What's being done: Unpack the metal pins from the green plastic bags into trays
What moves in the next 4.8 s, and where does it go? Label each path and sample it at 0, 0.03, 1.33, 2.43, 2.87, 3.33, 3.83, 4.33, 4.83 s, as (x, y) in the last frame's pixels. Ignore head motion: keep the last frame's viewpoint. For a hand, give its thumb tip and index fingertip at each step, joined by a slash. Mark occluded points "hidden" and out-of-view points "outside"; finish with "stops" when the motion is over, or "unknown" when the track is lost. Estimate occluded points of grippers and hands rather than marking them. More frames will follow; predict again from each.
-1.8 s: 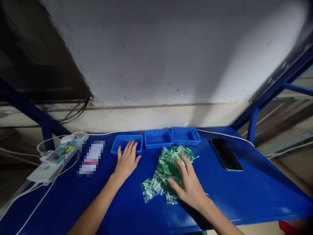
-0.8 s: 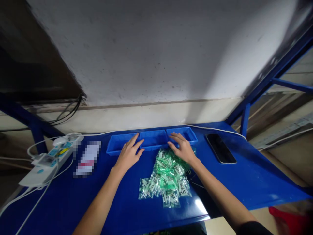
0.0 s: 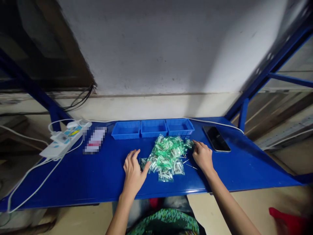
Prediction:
metal pin: (191, 166) (191, 166) (191, 166) (195, 154) (172, 123) hidden hidden hidden hidden
metal pin: hidden hidden hidden hidden hidden (182, 143) (184, 137) (183, 136) hidden
left hand: (147, 161)/(140, 150) (147, 162)/(139, 151) (141, 162)/(140, 157) (149, 157)/(151, 152) (141, 132)/(139, 125) (178, 171)/(173, 148) (168, 170)/(168, 150) (159, 170)/(159, 149) (165, 132)/(162, 123)
right hand: (196, 148)/(192, 142) (196, 148)/(191, 142) (182, 146)/(183, 146) (200, 153)/(200, 152) (178, 129)/(173, 123) (188, 142)/(181, 138) (180, 146)/(173, 140) (176, 144)/(171, 139) (181, 121)/(178, 118)

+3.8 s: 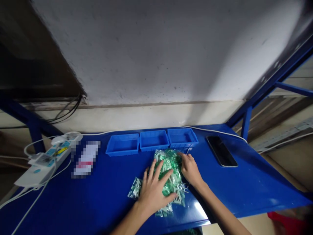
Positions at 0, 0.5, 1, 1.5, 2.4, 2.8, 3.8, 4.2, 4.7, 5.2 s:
metal pin: (188, 151) (187, 152) hidden hidden hidden hidden (155, 128) (161, 129) (170, 132) (179, 134)
left hand: (174, 194)/(173, 170) (164, 196)/(163, 170) (168, 149)/(165, 138) (155, 151)/(163, 147) (166, 143)/(167, 137) (162, 135)/(163, 131) (148, 129)/(149, 133) (154, 133)/(156, 134) (190, 170)/(190, 165) (183, 179)/(190, 177)
right hand: (185, 162)/(177, 154) (180, 160)/(174, 154) (185, 134)/(181, 130) (173, 133)/(172, 124) (173, 131)/(173, 123) (173, 124)/(170, 118) (160, 130)/(158, 129) (166, 124)/(166, 128) (182, 119)/(181, 120) (182, 119)/(181, 116)

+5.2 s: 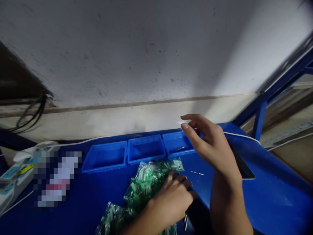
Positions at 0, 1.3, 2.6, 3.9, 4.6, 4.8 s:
metal pin: hidden hidden hidden (149, 185) (197, 140) hidden
left hand: (187, 203)/(195, 200) (193, 207)/(191, 197) (173, 187)/(180, 183) (142, 183)/(141, 194) outside outside
right hand: (183, 126)/(181, 120) (197, 145)/(188, 127) (176, 164)/(168, 150) (151, 191)/(151, 188) (191, 147)/(196, 138) (180, 154)/(181, 145)

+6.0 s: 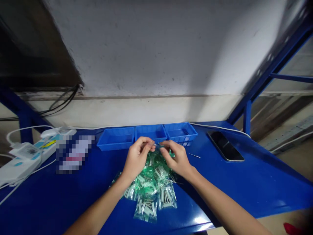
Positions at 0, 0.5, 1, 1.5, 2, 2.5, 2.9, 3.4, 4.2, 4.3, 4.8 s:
metal pin: (195, 155) (195, 155) (195, 155) (194, 155) (152, 152) (151, 150) (151, 151) (153, 151) (152, 149) (152, 150) (149, 152)
left hand: (153, 143)/(154, 144) (150, 152)/(154, 150) (149, 152)/(149, 162) (156, 158)/(152, 168) (151, 153)/(153, 147) (147, 151)/(151, 151) (147, 151)/(152, 150) (148, 152)/(153, 151) (145, 152)/(152, 150) stops
right hand: (163, 148)/(160, 146) (159, 151)/(158, 154) (167, 144)/(167, 145) (197, 153)/(198, 148) (163, 153)/(162, 156) (156, 152)/(154, 154) (155, 153)/(154, 153) (156, 153)/(156, 157) (158, 151)/(156, 151) (158, 151)/(156, 151) (155, 153)/(153, 153)

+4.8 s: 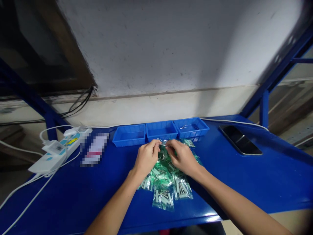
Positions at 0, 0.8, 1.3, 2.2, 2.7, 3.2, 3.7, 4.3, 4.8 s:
metal pin: (164, 146) (203, 120) (185, 125) stops
green plastic bag of pins: hidden (160, 151) (157, 149) (158, 145) (165, 144) (163, 148) (179, 129) (172, 122) (161, 132)
green plastic bag of pins: hidden hidden hidden hidden hidden hidden (161, 149) (158, 146) (157, 139)
left hand: (158, 145)/(162, 145) (150, 154)/(150, 150) (153, 148)/(148, 150) (157, 144)/(156, 142) (159, 147)/(163, 145) (157, 147)/(163, 141) (153, 144)/(155, 142) (154, 146)/(153, 147) (151, 144)/(152, 145)
right hand: (168, 148)/(166, 148) (206, 123)/(206, 123) (185, 132)/(185, 129) (169, 155)/(163, 147) (171, 143)/(167, 142) (167, 149)/(164, 148) (186, 131)/(185, 134) (181, 127)/(180, 126) (167, 135)/(165, 137)

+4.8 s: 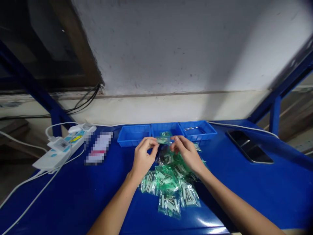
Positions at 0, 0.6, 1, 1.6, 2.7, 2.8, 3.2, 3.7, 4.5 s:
green plastic bag of pins: (164, 140) (164, 146) (169, 142) (165, 143) (169, 132) stops
green plastic bag of pins: hidden hidden hidden hidden (148, 153) (154, 145) (166, 143) (165, 144) (166, 148)
left hand: (158, 145)/(159, 147) (156, 138)/(163, 144) (163, 148)/(167, 146) (160, 143)/(159, 141) (145, 152)/(144, 148) (149, 148)/(148, 144) (156, 153)/(161, 155) (161, 144)/(160, 147) (162, 148)/(164, 151)
right hand: (175, 138)/(172, 139) (176, 148)/(170, 148) (172, 143)/(170, 146) (174, 152)/(168, 144) (168, 150)/(165, 148) (167, 150)/(164, 148) (171, 146)/(173, 138) (176, 151)/(170, 149) (175, 148)/(171, 148)

